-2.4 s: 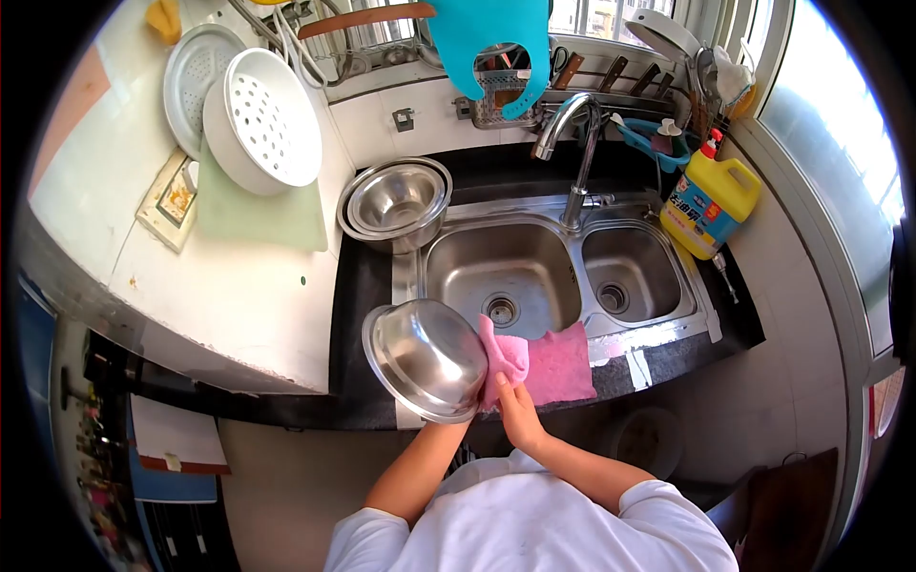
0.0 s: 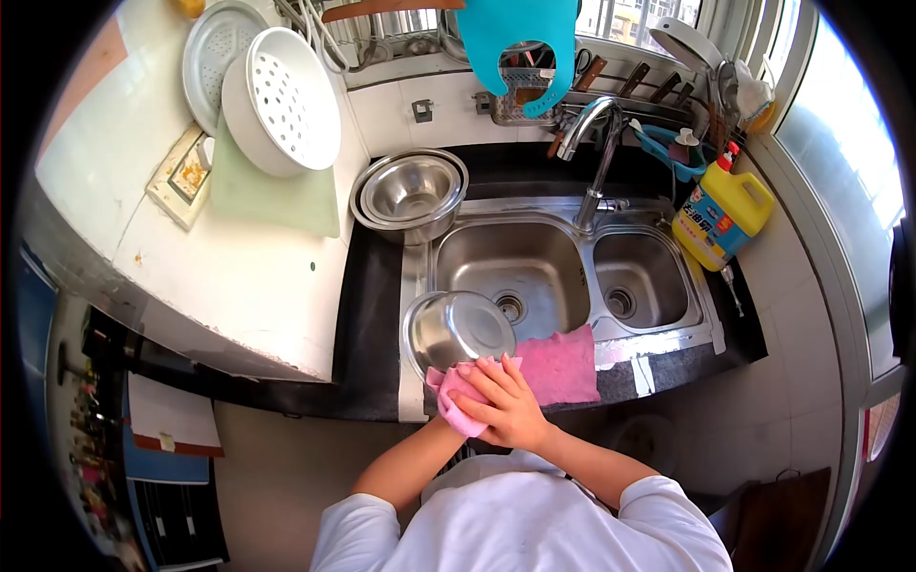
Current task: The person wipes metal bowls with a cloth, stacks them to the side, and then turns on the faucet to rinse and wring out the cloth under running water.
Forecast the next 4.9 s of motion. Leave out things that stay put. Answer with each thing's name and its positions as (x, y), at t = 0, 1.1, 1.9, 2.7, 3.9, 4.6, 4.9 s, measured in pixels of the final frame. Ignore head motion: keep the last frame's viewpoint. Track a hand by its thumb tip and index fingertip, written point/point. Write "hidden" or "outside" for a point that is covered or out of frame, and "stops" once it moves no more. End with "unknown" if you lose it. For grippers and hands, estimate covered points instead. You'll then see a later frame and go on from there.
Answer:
small stainless steel bowl: (455, 337) (515, 378) (468, 342) (453, 362) (469, 372) (469, 367) (438, 356)
light pink cloth: (461, 398) hidden (471, 380) (524, 354) (535, 333) (509, 329) (510, 380)
left hand: (487, 370)/(506, 355) (512, 350)/(500, 335) (475, 374)/(484, 357) (486, 363)/(505, 373) (485, 380)/(504, 389) (504, 376)/(514, 386) (473, 366)/(492, 366)
right hand: (469, 421)/(458, 397) (517, 351)/(495, 356) (480, 404)/(475, 358) (512, 378)/(506, 364) (538, 344)/(518, 339) (506, 359)/(504, 324) (528, 399)/(504, 365)

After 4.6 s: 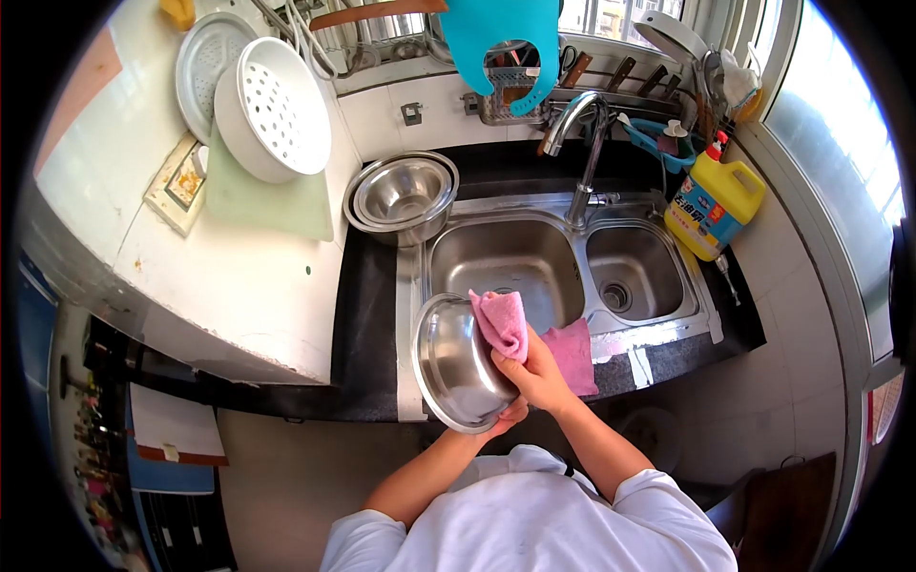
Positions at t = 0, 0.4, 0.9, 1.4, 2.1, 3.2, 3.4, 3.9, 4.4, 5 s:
small stainless steel bowl: (464, 363) (433, 354) (428, 352) (489, 371) (513, 377) (471, 313) (450, 272) (400, 184) (405, 193) (405, 192)
light pink cloth: (501, 323) (504, 374) (530, 339) (499, 366) (540, 304) (562, 344) (565, 348) (583, 370) (576, 365) (600, 367)
left hand: (499, 371)/(510, 381) (469, 362)/(487, 362) (471, 356)/(484, 364) (511, 374)/(512, 347) (513, 359)/(518, 351) (447, 350)/(445, 337) (429, 312)/(433, 301) (383, 195)/(374, 193) (383, 206)/(367, 207) (389, 228)/(380, 218)
right hand: (499, 353)/(496, 319) (522, 391)/(498, 359) (555, 343)/(518, 330) (496, 383)/(483, 349) (538, 319)/(523, 316) (590, 342)/(553, 323) (598, 336)/(559, 324) (608, 359)/(578, 347) (605, 353)/(571, 345) (623, 356)/(599, 347)

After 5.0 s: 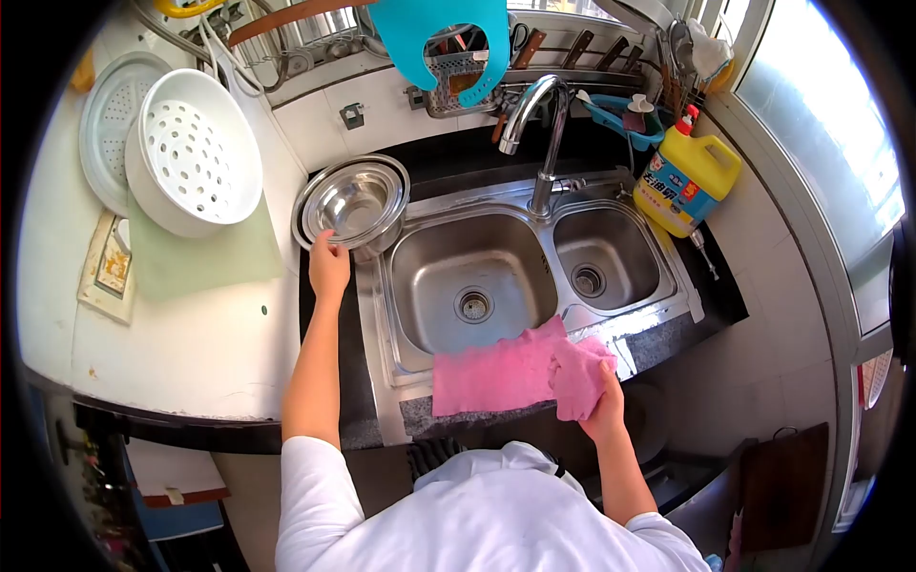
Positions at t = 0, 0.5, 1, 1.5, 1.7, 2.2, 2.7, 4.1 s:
light pink cloth: (581, 375) (528, 366) (446, 346) (436, 330) (459, 344) (728, 252) (726, 152) (716, 159)
darker pink cloth: (497, 373) (497, 373) (497, 373) (497, 373) (497, 373) (497, 373) (497, 373) (502, 267)
left hand: (341, 248)/(331, 237) (516, 378)/(518, 370) (433, 331)/(434, 310) (429, 294)/(450, 275) (433, 268)/(448, 252) (465, 321)/(468, 315) (482, 330)/(482, 324) (456, 285)/(460, 276)
right hand: (604, 363)/(578, 353) (531, 398)/(524, 374) (517, 374)/(522, 345) (469, 338)/(484, 285) (471, 366)/(460, 348) (739, 256)/(762, 249) (708, 142)/(717, 135) (534, 255)/(530, 246)

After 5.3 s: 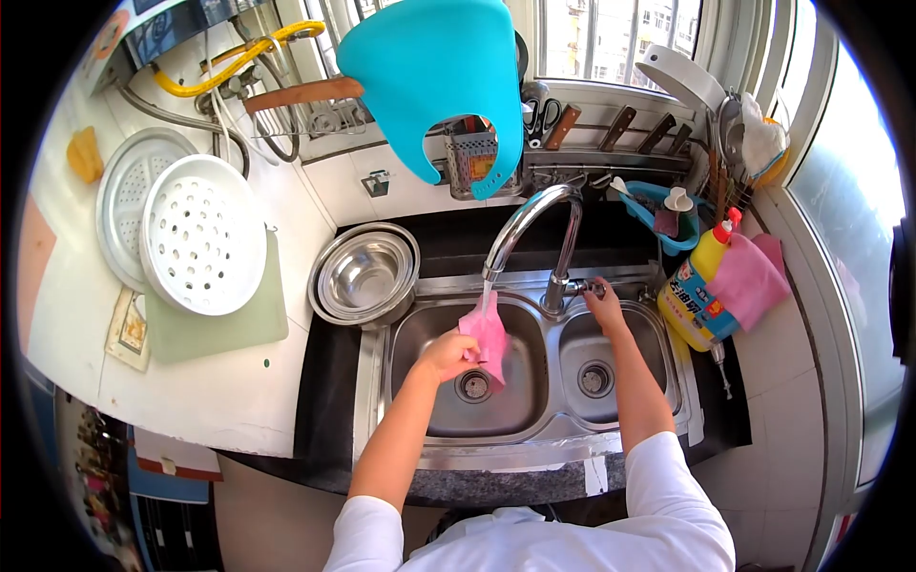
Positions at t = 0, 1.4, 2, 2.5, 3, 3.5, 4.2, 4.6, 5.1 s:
darker pink cloth: (484, 337) (481, 344) (470, 347) (443, 353) (472, 342) (473, 348) (461, 356) (474, 363) (478, 346)
left hand: (473, 350)/(481, 338) (465, 321)/(483, 315) (446, 316)/(466, 299) (441, 330)/(468, 335) (458, 329)/(473, 328) (460, 326)/(476, 331) (431, 349)/(422, 343) (463, 336)/(489, 341) (489, 342)/(491, 343)
right hand: (588, 293)/(589, 281) (488, 365)/(484, 357) (509, 331)/(483, 340) (434, 366)/(440, 356) (481, 321)/(487, 326) (487, 330)/(489, 335) (483, 356)/(480, 333) (471, 339)/(473, 325) (566, 321)/(566, 312)

